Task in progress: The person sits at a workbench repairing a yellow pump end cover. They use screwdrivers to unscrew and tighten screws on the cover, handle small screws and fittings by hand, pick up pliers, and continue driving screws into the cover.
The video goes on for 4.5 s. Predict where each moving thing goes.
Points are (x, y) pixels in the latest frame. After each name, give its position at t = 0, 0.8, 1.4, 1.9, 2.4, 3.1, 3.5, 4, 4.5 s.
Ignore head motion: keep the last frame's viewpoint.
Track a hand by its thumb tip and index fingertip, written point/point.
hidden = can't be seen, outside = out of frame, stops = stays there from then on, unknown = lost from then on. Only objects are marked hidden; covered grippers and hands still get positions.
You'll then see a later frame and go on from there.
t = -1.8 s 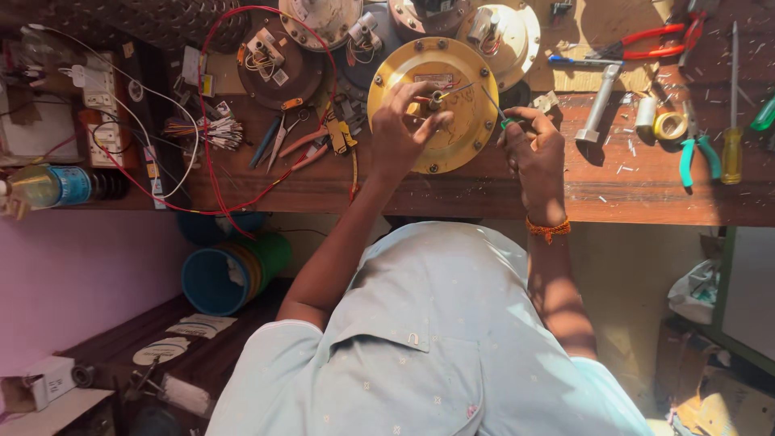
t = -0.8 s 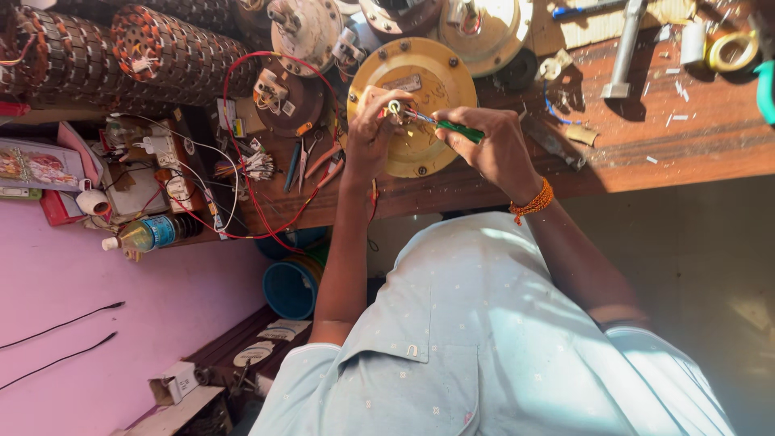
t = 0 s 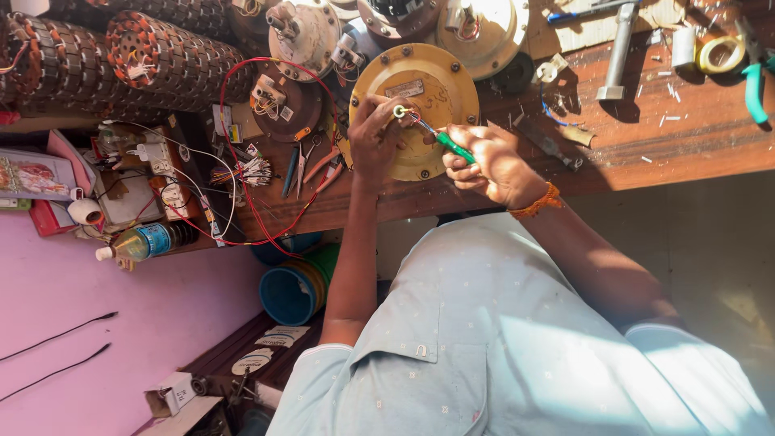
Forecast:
green-handled screwdriver: (441, 138) (429, 133) (434, 104) (451, 93) (472, 92) (469, 92) (467, 101) (455, 143) (465, 138)
yellow round motor cover: (414, 113) (410, 106) (411, 100) (414, 95) (423, 91) (423, 95) (420, 98) (418, 114) (409, 120)
left hand: (407, 117)/(406, 100) (401, 107)/(395, 89) (412, 80)/(414, 60) (427, 77)/(421, 51) (439, 73)/(428, 51) (435, 82)/(430, 56) (437, 84)/(423, 61) (410, 118)/(413, 99) (400, 130)/(391, 105)
right hand: (443, 138)/(437, 138) (453, 130)/(449, 132) (429, 105)/(429, 84) (450, 105)/(448, 83) (474, 108)/(463, 92) (481, 109)/(462, 92) (468, 110)/(457, 99) (454, 148)/(451, 127) (461, 143)/(457, 131)

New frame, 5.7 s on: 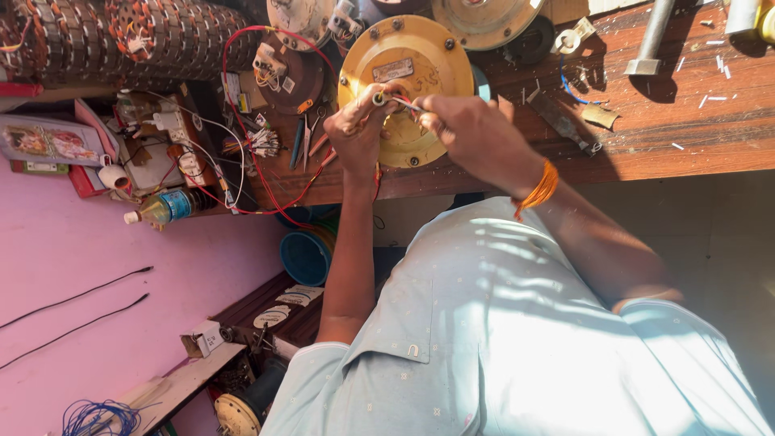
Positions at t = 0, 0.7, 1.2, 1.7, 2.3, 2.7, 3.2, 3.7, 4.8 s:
green-handled screwdriver: (426, 113) (412, 121) (411, 123) (406, 129) (405, 129) (405, 126) (425, 123) (443, 111) (433, 119)
left hand: (391, 102)/(389, 83) (379, 110)/(379, 92) (380, 113)/(373, 92) (378, 112)/(377, 95) (376, 114)/(374, 97) (379, 114)/(373, 97) (307, 125)/(298, 81) (259, 127)/(249, 109) (402, 99)/(398, 77)
right hand: (425, 118)/(422, 108) (419, 142)/(412, 115) (413, 138)/(409, 116) (410, 132)/(393, 129) (400, 138)/(394, 121) (409, 145)/(406, 119) (417, 133)/(413, 106) (439, 121)/(435, 91) (431, 130)/(428, 104)

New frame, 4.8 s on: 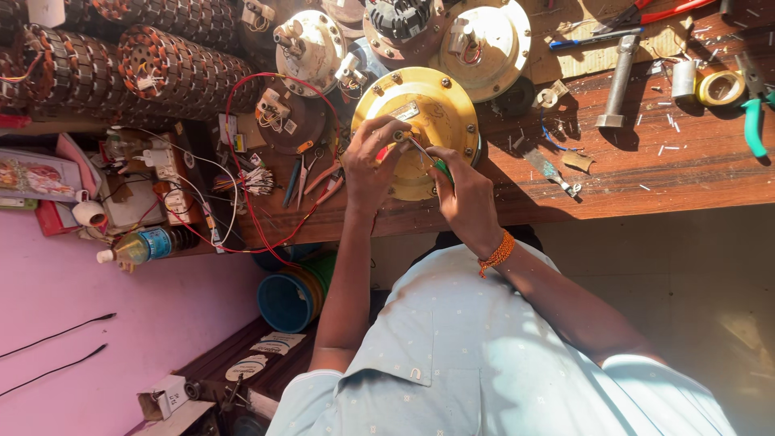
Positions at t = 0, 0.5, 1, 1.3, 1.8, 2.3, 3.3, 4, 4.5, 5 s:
green-handled screwdriver: (436, 162) (443, 156) (443, 121) (445, 116) (463, 113) (551, 124) (574, 196) (601, 183) (625, 172) (519, 212)
cream plastic ring bracket with terminal block: (551, 94) (551, 94) (551, 94) (551, 94) (551, 94) (559, 112) (575, 148) (493, 201) (470, 194) (467, 199)
left hand: (406, 144)/(404, 124) (414, 136)/(403, 123) (365, 112)/(349, 89) (238, 113)/(219, 94) (407, 125)/(413, 95) (364, 108)/(372, 87) (523, 203)/(542, 182) (500, 210)/(487, 183) (486, 214)/(465, 177) (483, 216)/(470, 179)
right hand: (434, 172)/(432, 149) (436, 164)/(437, 146) (436, 130)/(432, 104) (434, 124)/(439, 95) (432, 127)/(435, 93) (549, 97)/(547, 82) (584, 154)/(562, 154) (668, 76)/(677, 56) (626, 128)/(616, 140) (488, 200)/(494, 193)

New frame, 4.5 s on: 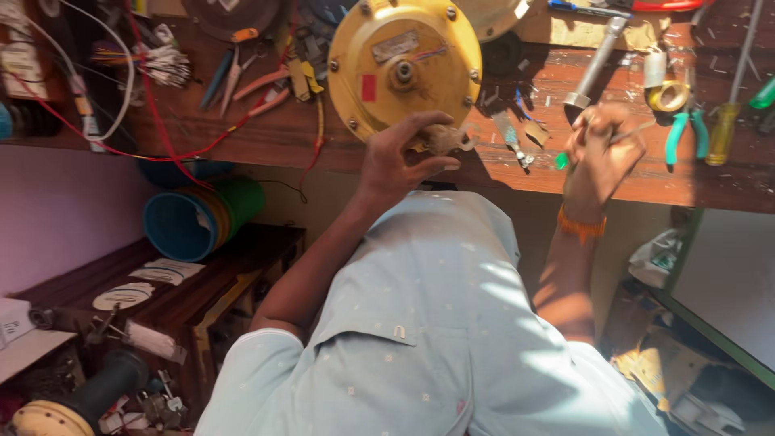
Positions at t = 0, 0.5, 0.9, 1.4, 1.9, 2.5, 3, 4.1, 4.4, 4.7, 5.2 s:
green-handled screwdriver: (584, 150) (488, 169) (488, 165) (491, 144) (463, 98) (454, 82) (474, 71) hidden hidden (528, 160) (487, 122)
cream plastic ring bracket with terminal block: (446, 139) (444, 144) (439, 147) (440, 127) (414, 68) (406, 69) (407, 64) (404, 65) (407, 66) (408, 71) (402, 66)
left hand: (454, 164)/(441, 119) (452, 166)/(450, 121) (447, 166)/(446, 125) (433, 140)/(426, 106) (411, 91)/(398, 58) (413, 88)/(408, 49) (418, 80)/(413, 46) (410, 80)/(416, 46) (411, 79)/(412, 46) (410, 81)/(410, 47) (401, 77)/(398, 44)
right hand: (599, 107)/(585, 117) (460, 150)/(468, 143) (451, 149)/(470, 143) (447, 136)/(455, 112) (425, 92)/(439, 59) (415, 72)/(419, 47) (427, 67)/(427, 44) (465, 174)/(461, 163) (410, 223)/(387, 197) (508, 145)/(521, 125) (466, 116)/(473, 98)

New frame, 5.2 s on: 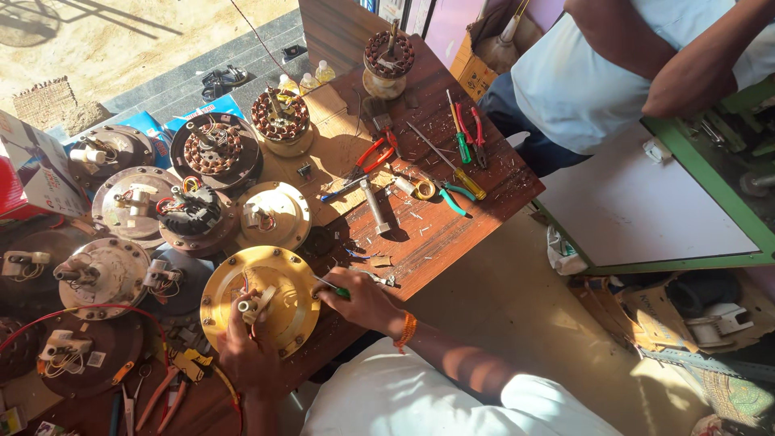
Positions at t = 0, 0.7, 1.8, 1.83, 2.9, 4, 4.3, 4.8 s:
green-handled screwdriver: (335, 289) (299, 267) (377, 219) (382, 222) (331, 281) (309, 282) (324, 272) (333, 282)
cream plastic ring bracket with terminal block: (253, 305) (268, 286) (279, 275) (278, 277) (273, 286) stops
left hand: (259, 311)/(242, 295) (276, 299)/(258, 281) (288, 289)/(264, 278) (288, 288)/(263, 278) (285, 291)/(257, 286) stops
right hand: (319, 298)/(314, 284) (284, 285)/(271, 272) (361, 234)/(364, 213) (367, 235)/(370, 215) (333, 284)/(336, 274) (324, 284)/(315, 273) (338, 270)/(331, 266) (340, 283)/(340, 264)

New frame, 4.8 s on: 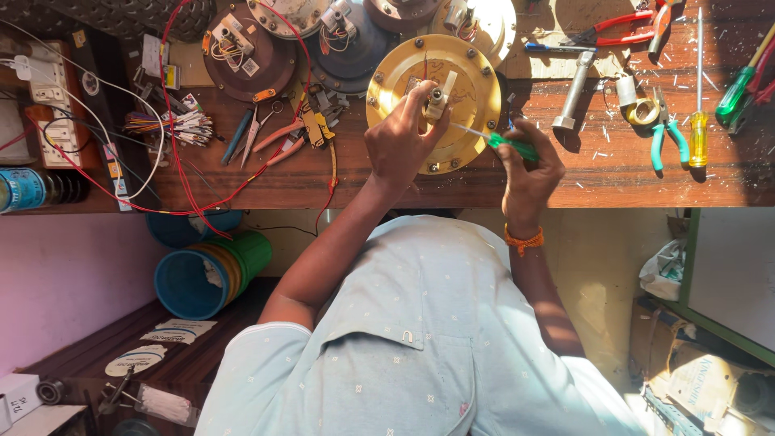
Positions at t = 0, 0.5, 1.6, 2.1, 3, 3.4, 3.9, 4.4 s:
green-handled screwdriver: (494, 139) (489, 128) (486, 132) (490, 124) (491, 119) (496, 115) stops
right hand: (501, 144)/(516, 126) (495, 135)/(500, 126) (494, 133)/(496, 133) (502, 126)/(517, 95) (496, 117)/(530, 90) (496, 118)/(542, 86) (505, 112)/(535, 83) (506, 111)/(555, 76)

